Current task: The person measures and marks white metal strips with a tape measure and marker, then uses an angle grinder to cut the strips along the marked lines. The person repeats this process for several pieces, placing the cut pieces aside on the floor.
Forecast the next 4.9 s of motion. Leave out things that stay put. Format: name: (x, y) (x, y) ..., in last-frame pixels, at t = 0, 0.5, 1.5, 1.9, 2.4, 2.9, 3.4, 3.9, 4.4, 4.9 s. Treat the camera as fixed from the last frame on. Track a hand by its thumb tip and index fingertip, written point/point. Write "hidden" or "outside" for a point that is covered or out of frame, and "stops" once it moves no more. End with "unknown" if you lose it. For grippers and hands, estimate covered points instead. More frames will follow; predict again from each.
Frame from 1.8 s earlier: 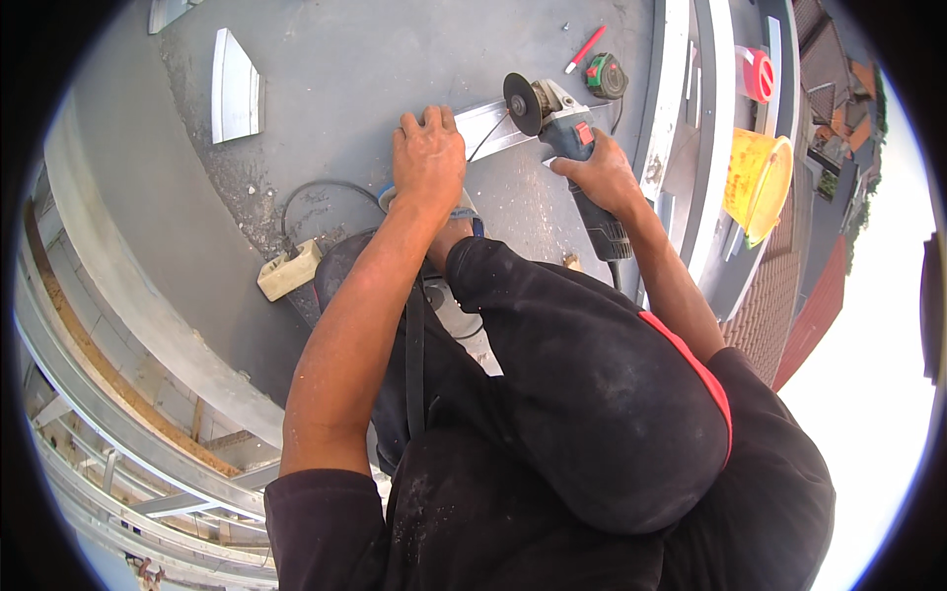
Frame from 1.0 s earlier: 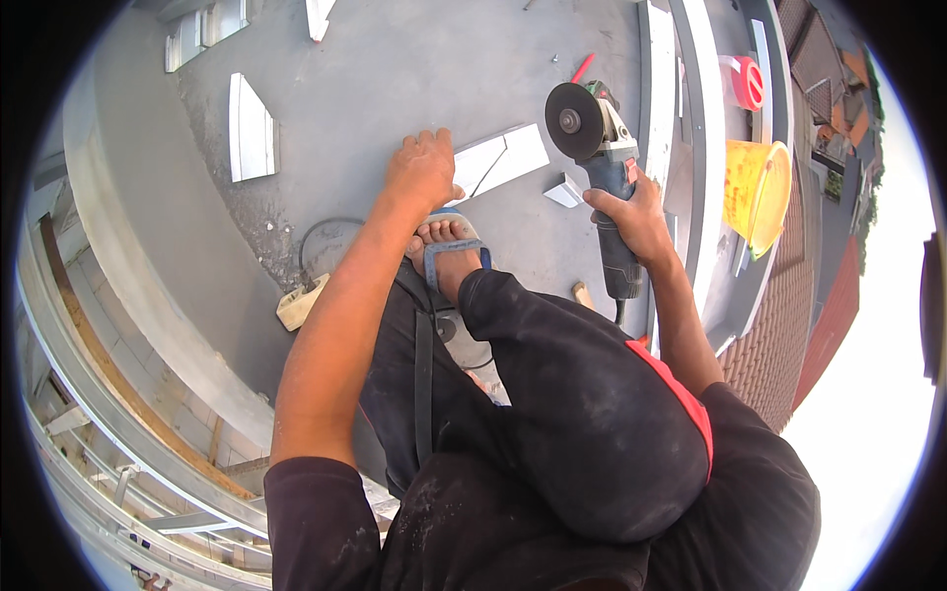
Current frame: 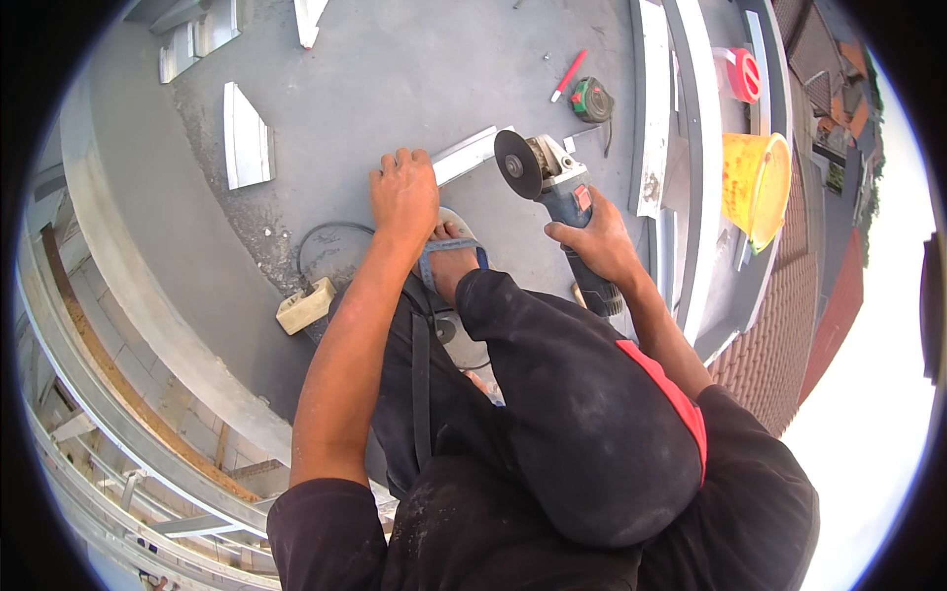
angle grinder: (565, 199) (560, 199) (557, 193) (561, 197) (557, 190) (560, 185) (557, 181) (556, 176) (556, 174) (616, 165)
marked white metal strip: (447, 164) (449, 173) (451, 171) (454, 170) (453, 170) (455, 169) (455, 169) (454, 170) (457, 170) (353, 130)
left hand: (426, 184)/(415, 167) (418, 199)/(417, 175) (420, 188)/(419, 174) (425, 187)/(422, 173) (426, 184)/(420, 171) (425, 192)/(425, 171) (429, 185)/(425, 170) (428, 182)/(424, 169) (429, 182)/(424, 169) (328, 137)/(286, 123)
right hand: (553, 230)/(570, 202) (549, 229)/(570, 203) (544, 225)/(563, 199) (545, 228)/(566, 204) (545, 220)/(565, 198) (549, 216)/(565, 195) (544, 213)/(560, 192) (545, 209)/(559, 185) (545, 207)/(559, 182) (598, 171)/(604, 171)

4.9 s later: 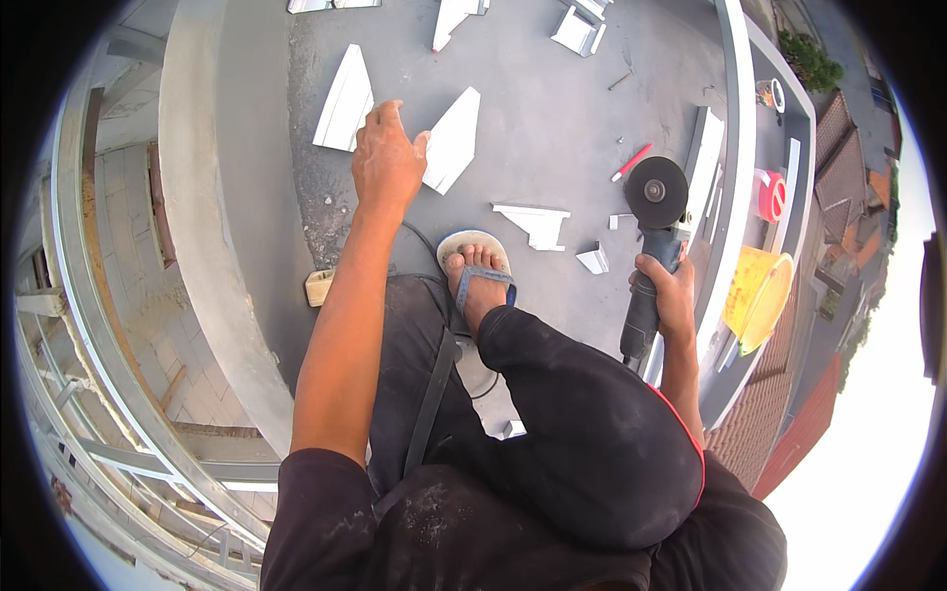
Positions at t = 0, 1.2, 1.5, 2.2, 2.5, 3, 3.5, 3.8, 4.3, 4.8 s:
angle grinder: (657, 251) (618, 230) (613, 217) (592, 185) (583, 170) (606, 136) (610, 132) (619, 136) stops
marked white metal strip: (451, 140) (327, 93) (313, 81) (313, 81) (313, 81) (317, 84) (315, 38) (322, 31) stops
tapered white metal piece: (343, 100) (343, 100) (343, 100) (343, 100) (343, 100) (350, 98) (337, 58) (357, 58) stops
notched white metal offcut: (534, 225) (534, 225) (534, 225) (534, 225) (534, 225) (534, 225) (534, 225) (534, 225) (530, 224) (552, 134)
left hand: (426, 137)/(395, 106) (349, 120)/(316, 107) (403, 151)/(344, 127) (591, 281)/(565, 260) (561, 252)/(518, 212) (378, 131)/(298, 98) (357, 60)/(273, 58) (353, 126)/(263, 112) (267, 297)/(191, 292) (270, 277)/(193, 277)
right hand: (642, 252)/(644, 253) (642, 227)/(603, 229) (641, 212)/(598, 213) (592, 195)/(577, 193) (571, 194)/(587, 174) (598, 153)/(613, 136) (593, 153)/(628, 142) (606, 164)/(647, 153) (546, 222)/(546, 207) (531, 253)/(551, 227)

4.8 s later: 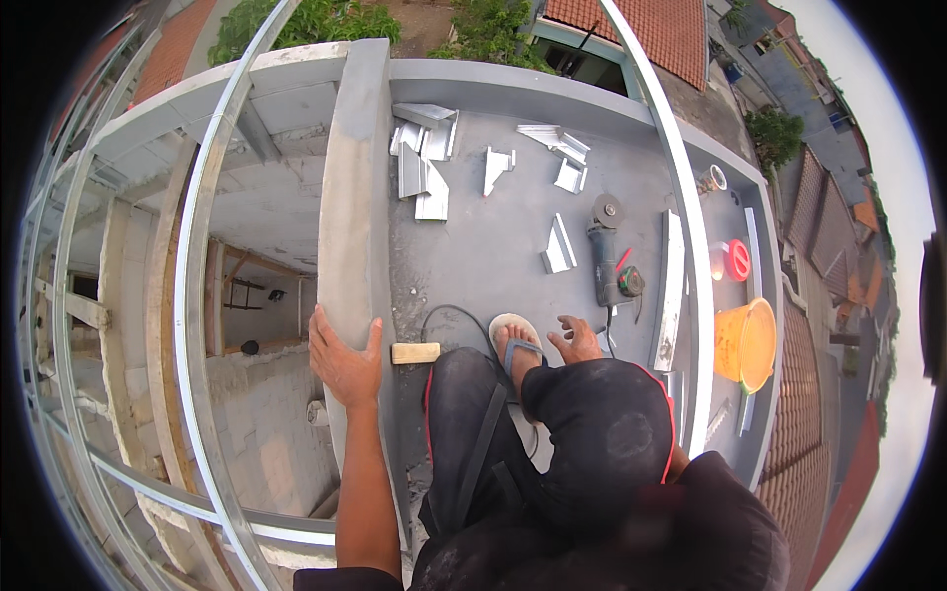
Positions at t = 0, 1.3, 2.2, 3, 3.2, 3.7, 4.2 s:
right hand: (552, 336)/(564, 317) (633, 497)/(686, 472) (659, 474)/(713, 439) (669, 391)/(736, 349) (661, 380)/(730, 334) stops

